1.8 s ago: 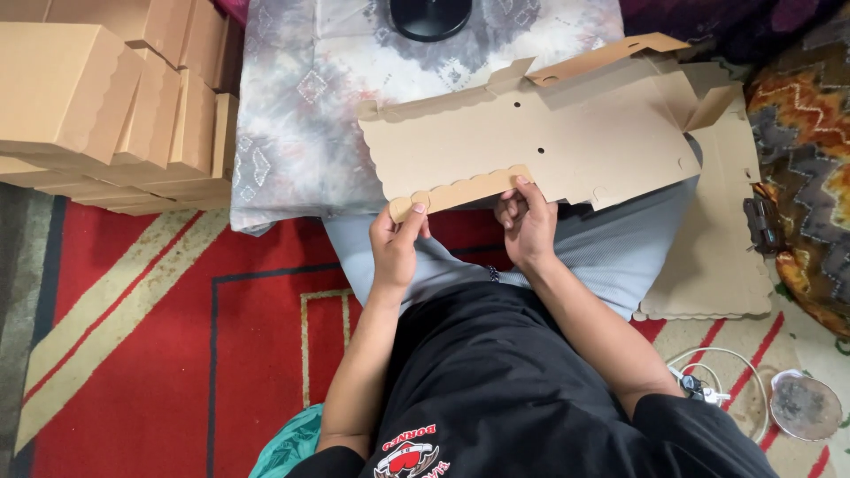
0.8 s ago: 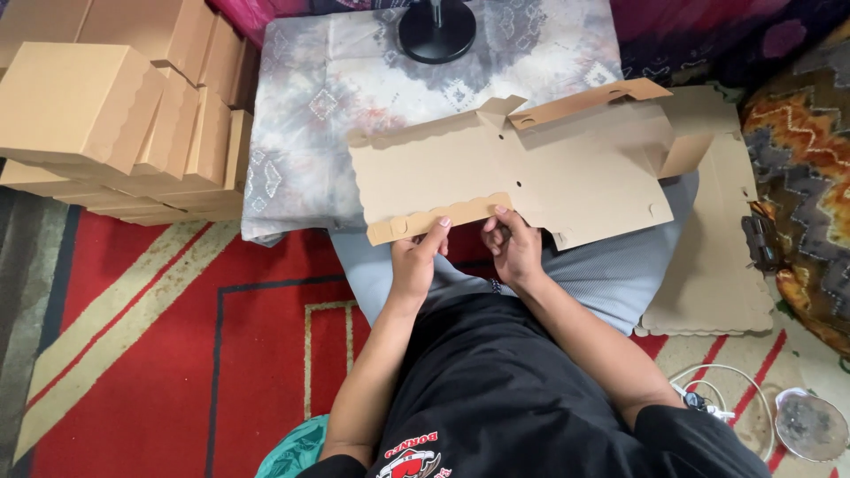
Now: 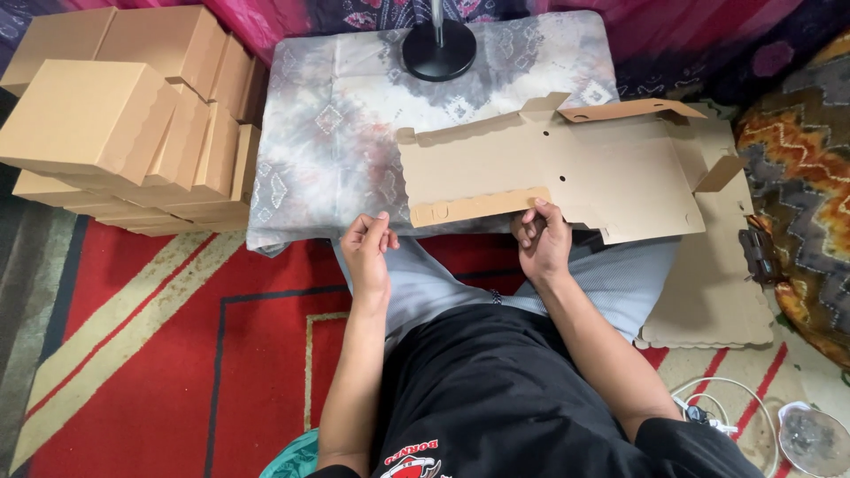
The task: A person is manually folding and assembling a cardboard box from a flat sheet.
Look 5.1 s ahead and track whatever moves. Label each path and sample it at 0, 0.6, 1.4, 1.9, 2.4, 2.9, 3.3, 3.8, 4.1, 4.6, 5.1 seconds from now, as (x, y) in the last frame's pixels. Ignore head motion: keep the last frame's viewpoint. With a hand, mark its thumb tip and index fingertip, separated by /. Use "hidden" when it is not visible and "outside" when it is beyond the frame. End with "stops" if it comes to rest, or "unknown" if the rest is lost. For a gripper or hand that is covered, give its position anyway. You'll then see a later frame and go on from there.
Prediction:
brown cardboard box blank: (554, 162) (541, 170) (519, 155) (518, 152) (517, 150) (518, 144) (518, 142) stops
left hand: (385, 213)/(384, 237) (441, 232)/(440, 252) (437, 231)/(434, 254) (431, 227)/(430, 251) (431, 226)/(430, 248) (431, 221)/(429, 243) (430, 218)/(428, 239) (428, 217)/(427, 237) (430, 214)/(430, 236) (428, 211)/(429, 232) (428, 212)/(421, 219)
right hand: (539, 201)/(527, 220) (524, 209)/(518, 227) (514, 191)/(500, 210) (513, 189)/(499, 208) (513, 191)/(501, 209) (512, 187)/(501, 206) (511, 187)/(500, 206) (510, 183)/(498, 203) stops

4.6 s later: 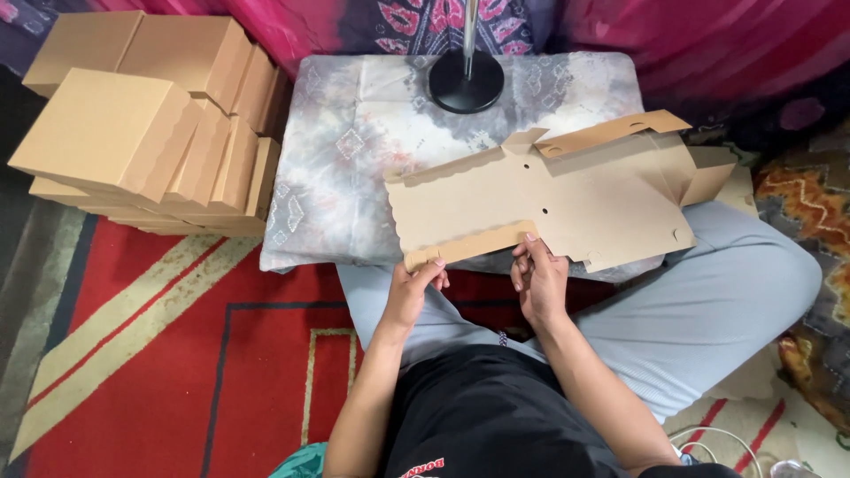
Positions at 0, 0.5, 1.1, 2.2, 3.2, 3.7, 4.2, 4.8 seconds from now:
brown cardboard box blank: (539, 195) (541, 194) (545, 193) (547, 190) (549, 181) (549, 179) (553, 173) (557, 174)
left hand: (444, 260)/(443, 280) (444, 261)/(437, 267) (449, 263)/(440, 256) (449, 259)/(438, 256) (465, 256)/(464, 270) (462, 254)/(461, 263) (459, 250)/(457, 256) (460, 247)/(452, 241)
right hand: (528, 235)/(516, 253) (530, 234)/(516, 254) (534, 235)/(520, 253) (534, 236)/(519, 253) (486, 253)/(483, 276) (486, 249)/(481, 273) (487, 243)/(483, 269) (488, 240)/(484, 266)

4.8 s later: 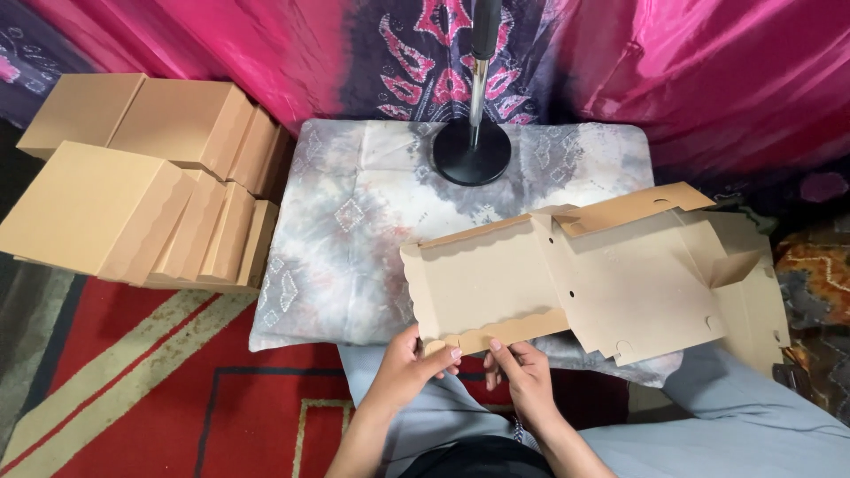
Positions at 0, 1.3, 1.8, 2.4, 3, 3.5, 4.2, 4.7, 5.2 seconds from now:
brown cardboard box blank: (564, 274) (564, 277) (563, 278) (564, 304) (560, 315) (523, 330) (501, 338) (495, 341) (484, 336)
left hand: (461, 351)/(453, 340) (462, 356)/(453, 332) (464, 358)/(446, 333) (466, 374)/(450, 364) (464, 386)/(461, 413) (473, 383)/(471, 420) (453, 380)/(442, 414) (489, 390)/(488, 410) (478, 385)/(475, 415)
right hand: (490, 342)/(486, 369) (492, 341)/(489, 365) (491, 341)/(483, 363) (467, 373)/(471, 392) (534, 355)/(523, 371) (504, 372)/(503, 384) (516, 381)/(508, 410) (492, 384)/(483, 400) (497, 373)/(483, 398)

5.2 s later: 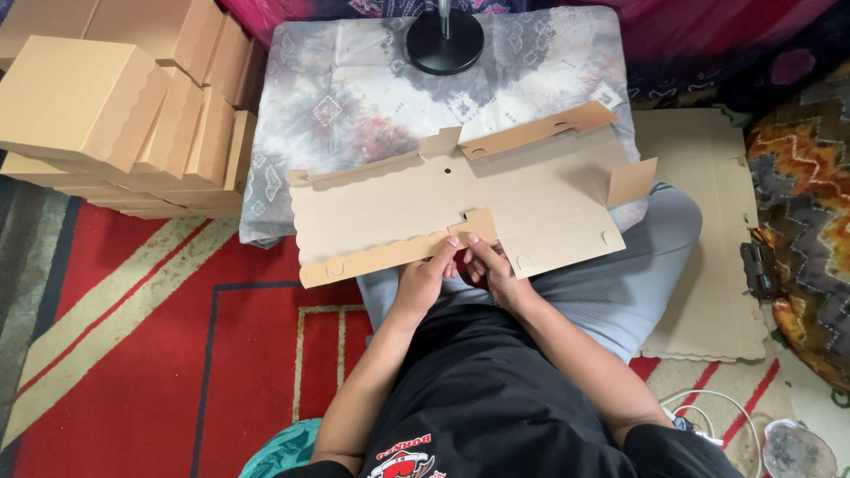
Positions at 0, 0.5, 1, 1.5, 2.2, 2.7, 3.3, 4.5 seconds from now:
brown cardboard box blank: (460, 198) (457, 200) (454, 187) (461, 160) (469, 138) (438, 135) (443, 131) (434, 129)
left hand: (455, 241)/(454, 269) (462, 241)/(461, 271) (457, 219)/(452, 258) (463, 189)/(457, 219) (460, 171)/(451, 199) (428, 171)/(419, 200) (430, 173)/(423, 201) (441, 174)/(434, 207)
right hand: (474, 233)/(463, 261) (471, 234)/(459, 266) (466, 221)/(446, 243) (473, 206)/(441, 233) (453, 207)/(398, 224) (468, 207)/(456, 235) (477, 153)/(491, 192) (473, 150)/(487, 178)

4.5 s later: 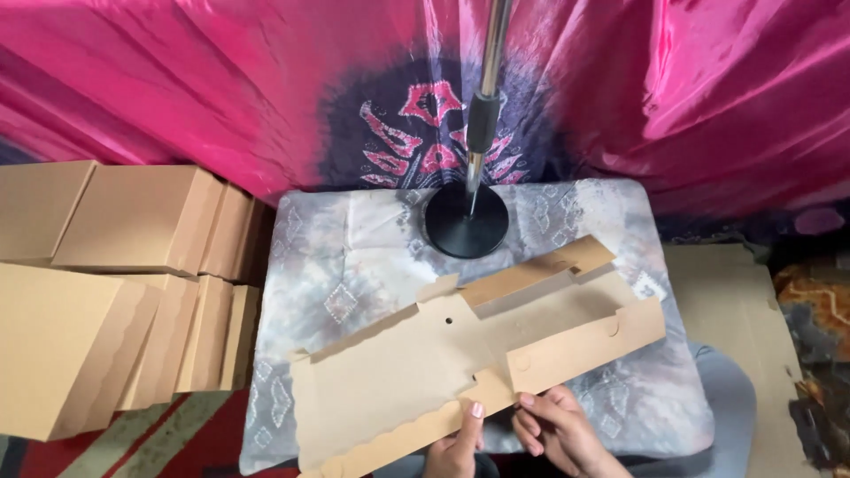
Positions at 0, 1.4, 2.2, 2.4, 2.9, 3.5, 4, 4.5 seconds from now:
brown cardboard box blank: (467, 352) (475, 357) (474, 363) (481, 381) (481, 407) (462, 413) (446, 420) (416, 435)
left hand: (478, 406)/(474, 452) (476, 408)/(480, 447) (497, 409)/(495, 440) (537, 438)/(526, 454) (515, 453)/outside (513, 454)/outside (490, 455)/outside (496, 470)/outside
right hand: (518, 397)/(538, 434) (524, 400)/(541, 431) (515, 403)/(511, 406) (519, 419)/(516, 427) (535, 457)/outside (534, 455)/outside (553, 449)/(539, 475) (534, 458)/outside

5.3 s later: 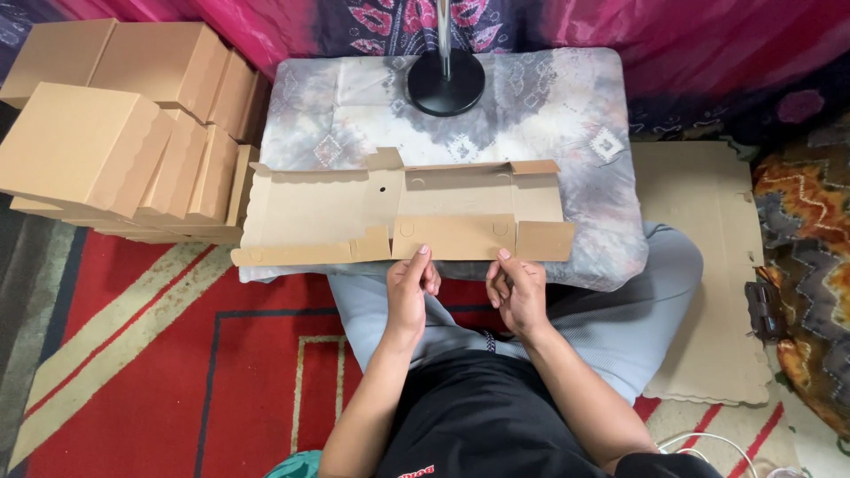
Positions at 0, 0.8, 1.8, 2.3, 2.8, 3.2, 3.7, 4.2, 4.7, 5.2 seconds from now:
brown cardboard box blank: (397, 215) (405, 226) (420, 236) (417, 236) (413, 236) (413, 235) (405, 231) (396, 234) (390, 233) (384, 231)
left hand: (425, 246)/(429, 280) (431, 258)/(440, 296) (442, 266)/(439, 306) (437, 267)/(434, 307) (441, 268)/(435, 305) (440, 266)/(436, 305) (431, 264)/(425, 301) (448, 268)/(440, 304) (440, 267)/(433, 299) (432, 266)/(425, 302)
right hand: (503, 253)/(487, 275) (481, 260)/(471, 288) (470, 268)/(462, 300) (468, 268)/(461, 302) (479, 259)/(465, 297) (490, 257)/(469, 293) (492, 256)/(471, 291) (472, 266)/(457, 301) (477, 264)/(458, 299) (484, 264)/(462, 298)

